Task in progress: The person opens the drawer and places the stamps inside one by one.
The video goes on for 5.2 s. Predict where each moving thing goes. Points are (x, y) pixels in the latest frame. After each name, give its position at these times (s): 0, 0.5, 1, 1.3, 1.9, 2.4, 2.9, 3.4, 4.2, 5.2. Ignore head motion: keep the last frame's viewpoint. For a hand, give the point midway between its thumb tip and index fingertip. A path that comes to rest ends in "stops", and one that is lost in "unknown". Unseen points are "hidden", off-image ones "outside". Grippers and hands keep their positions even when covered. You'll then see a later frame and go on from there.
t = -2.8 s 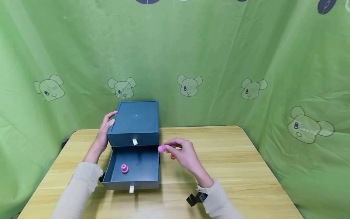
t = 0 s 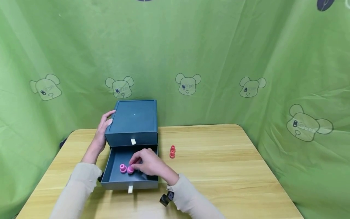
right hand: (140, 165) (139, 167) (139, 168) (140, 168) (139, 165) (143, 162) (146, 168) (144, 184) (139, 190) (138, 190)

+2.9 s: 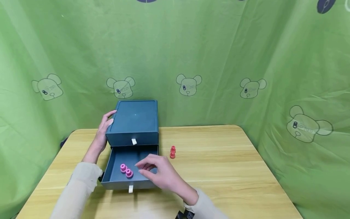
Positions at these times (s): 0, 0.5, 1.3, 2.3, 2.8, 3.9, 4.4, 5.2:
pink stamp: (129, 173) (129, 173) (129, 173) (129, 173) (129, 173) (131, 166) (131, 164) (132, 158)
dark teal drawer with white tab: (132, 168) (132, 168) (132, 168) (132, 168) (132, 167) (133, 163) (133, 162) (134, 159)
right hand: (147, 168) (145, 184) (140, 190) (139, 190) (138, 187) (140, 180) (141, 177) (142, 170)

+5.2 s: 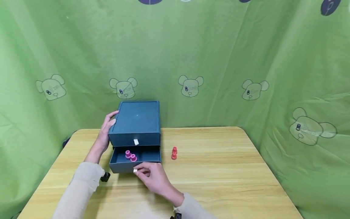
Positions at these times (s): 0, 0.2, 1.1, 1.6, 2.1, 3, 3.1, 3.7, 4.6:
pink stamp: (133, 158) (133, 157) (134, 150) hidden hidden hidden hidden hidden hidden
dark teal drawer with white tab: (136, 159) (136, 158) (137, 155) (137, 153) stops
right hand: (143, 170) (143, 169) (145, 161) (145, 157) (145, 155) (146, 153) (146, 153) (148, 154) (147, 163)

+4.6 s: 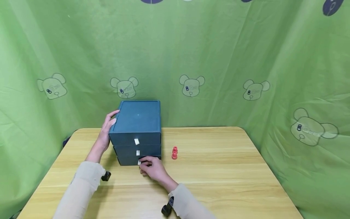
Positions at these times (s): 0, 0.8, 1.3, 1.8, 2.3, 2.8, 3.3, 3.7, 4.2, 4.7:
dark teal drawer with white tab: (136, 161) (136, 161) (137, 162) (138, 164) (137, 167) (137, 169) (137, 172) (136, 173) stops
right hand: (148, 163) (147, 162) (147, 164) (146, 170) (145, 176) (144, 182) (143, 189) (143, 192) (143, 195) (142, 196)

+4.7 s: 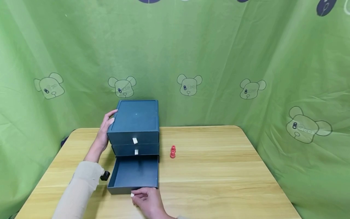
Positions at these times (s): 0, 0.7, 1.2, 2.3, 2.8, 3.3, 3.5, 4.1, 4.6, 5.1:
right hand: (141, 195) (148, 176) (175, 148) (179, 150) (180, 151) (181, 149) (181, 149) (181, 150) (180, 150) (177, 151)

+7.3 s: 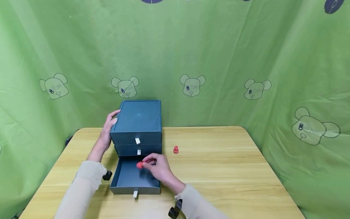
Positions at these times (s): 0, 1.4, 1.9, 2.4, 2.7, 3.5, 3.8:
red stamp: (141, 165) (132, 169) (133, 170) (134, 171) (133, 171) stops
right hand: (152, 162) (143, 166) stops

